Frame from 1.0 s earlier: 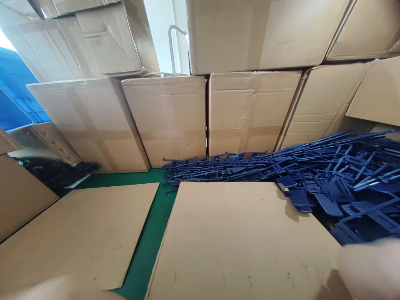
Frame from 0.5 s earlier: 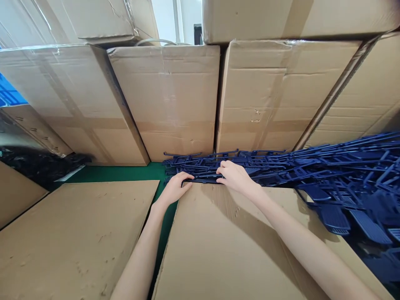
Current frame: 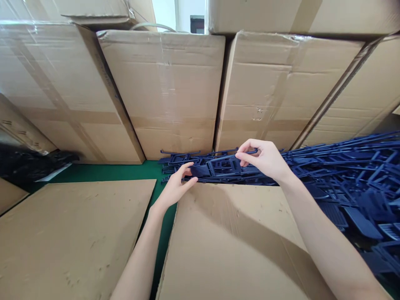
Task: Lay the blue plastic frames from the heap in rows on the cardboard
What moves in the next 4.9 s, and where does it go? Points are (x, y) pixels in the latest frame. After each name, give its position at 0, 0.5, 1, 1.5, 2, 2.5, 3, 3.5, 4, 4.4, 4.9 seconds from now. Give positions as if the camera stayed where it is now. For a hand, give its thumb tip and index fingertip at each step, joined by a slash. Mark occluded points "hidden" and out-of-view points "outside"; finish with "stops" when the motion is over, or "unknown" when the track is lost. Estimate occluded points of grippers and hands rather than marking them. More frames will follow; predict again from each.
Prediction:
blue plastic frame with ribbed paddle: (217, 167) (208, 190) (198, 227) (200, 220) (200, 225) (197, 230) (186, 223) stops
blue plastic frame with ribbed paddle: hidden hidden hidden hidden hidden hidden hidden hidden (217, 174) (235, 171) (223, 184)
left hand: (196, 178)/(194, 164) (191, 188)/(197, 187) (203, 235)/(202, 229) (196, 215)/(198, 197) (212, 199)/(212, 189) (193, 202)/(189, 196) (189, 187)/(187, 180) (188, 185)/(188, 183) (199, 213)/(194, 184) (193, 212)/(196, 186) (208, 197)/(206, 176)
right hand: (236, 155)/(239, 155) (228, 174)/(229, 173) (208, 192)/(204, 183) (214, 200)/(209, 199) (217, 184)/(214, 185) (214, 215)/(204, 208) (212, 210)/(200, 203) (226, 181)/(227, 180) (229, 171)/(226, 168) (250, 165)/(248, 162) (244, 178)/(242, 175)

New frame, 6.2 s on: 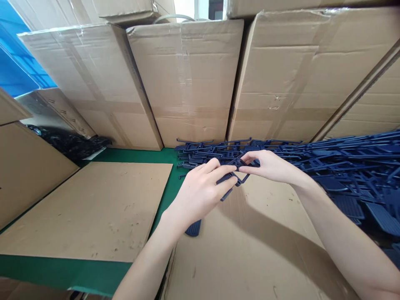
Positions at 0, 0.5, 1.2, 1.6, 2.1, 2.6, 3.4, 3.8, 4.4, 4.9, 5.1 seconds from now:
blue plastic frame with ribbed paddle: (194, 225) (194, 225) (200, 198) (199, 198) (201, 194) stops
blue plastic frame with ribbed paddle: (225, 182) (207, 262) (203, 272) (197, 273) (195, 266) (191, 263) stops
blue plastic frame with ribbed paddle: hidden hidden hidden hidden hidden hidden hidden (223, 164) (236, 176) (254, 192) (233, 208)
left hand: (221, 183)/(236, 182) (189, 204)/(200, 172) (203, 204)/(205, 180) (205, 199)/(202, 179) (201, 193)/(202, 176) (199, 192)/(203, 176) (200, 193)/(204, 180) stops
right hand: (239, 168)/(240, 163) (205, 239)/(199, 223) (201, 246)/(201, 234) (199, 247)/(199, 235) (199, 237)/(199, 226) (200, 187)/(205, 185) (230, 171)/(232, 170) (237, 167)/(241, 167) unknown

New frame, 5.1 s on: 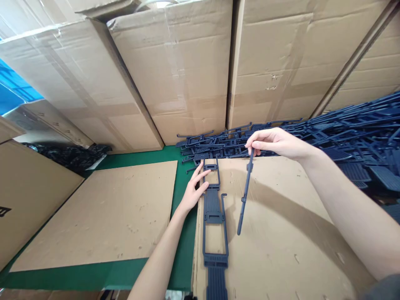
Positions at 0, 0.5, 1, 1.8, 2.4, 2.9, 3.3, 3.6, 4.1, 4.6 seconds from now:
blue plastic frame with ribbed paddle: (246, 190) (238, 191) (261, 198) (243, 191) (233, 187) (231, 186) stops
right hand: (253, 147)/(249, 148) (251, 161)/(245, 162) (266, 158)/(261, 159) (237, 180)/(231, 174) (230, 174)/(229, 172) (230, 173)/(228, 170) (229, 172)/(227, 170) (233, 176)/(228, 172) (233, 172)/(228, 171) (248, 153)/(246, 152)

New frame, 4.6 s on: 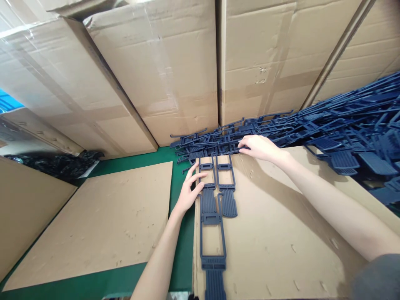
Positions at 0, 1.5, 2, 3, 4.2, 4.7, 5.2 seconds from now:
blue plastic frame with ribbed paddle: hidden (262, 164) (259, 168) (259, 168) (259, 168) (278, 178) (269, 206)
right hand: (242, 149)/(240, 148) (260, 139)/(261, 141) (277, 120)/(276, 112) (261, 125)/(247, 127) (251, 148)/(252, 147) (262, 156)/(269, 159) (250, 176)/(249, 172)

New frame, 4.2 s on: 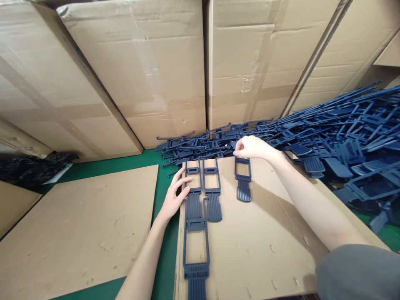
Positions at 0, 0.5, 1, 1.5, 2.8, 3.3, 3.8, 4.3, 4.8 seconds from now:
blue plastic frame with ribbed paddle: (212, 186) (212, 186) (212, 186) (212, 186) (212, 186) (212, 186) (212, 186) (222, 186) (219, 187)
blue plastic frame with ribbed paddle: (243, 173) (260, 183) (250, 212) (254, 234) (228, 252) (226, 256) (230, 261) (235, 259) (235, 260)
left hand: (190, 187)/(194, 180) (190, 187)/(194, 180) (191, 188)/(194, 181) (191, 188)/(194, 181) (191, 188)/(194, 181) (191, 187)/(194, 178) (206, 205)/(212, 191) (208, 204)/(213, 191) (207, 205)/(213, 197)
right hand: (236, 153)/(238, 152) (246, 161)/(252, 164) (234, 182)/(234, 177) (231, 203)/(229, 200) (231, 207)/(229, 202) (226, 215)/(224, 206) (227, 233)/(221, 222) (228, 235)/(218, 214) (228, 234)/(218, 215)

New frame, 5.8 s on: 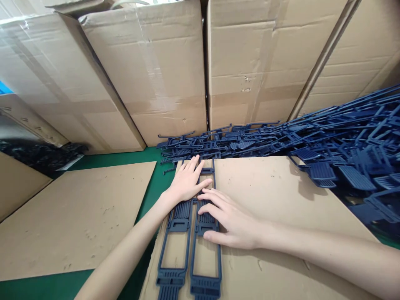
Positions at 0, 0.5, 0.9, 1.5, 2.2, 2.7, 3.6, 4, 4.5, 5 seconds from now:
left hand: (211, 180)/(204, 160) (205, 179)/(205, 164) (200, 178)/(205, 165) (198, 178)/(203, 165) stops
right hand: (207, 238)/(202, 215) (206, 240)/(200, 216) (206, 237)/(199, 223) (205, 236)/(198, 223) (205, 237)/(198, 222) (207, 237)/(199, 223) stops

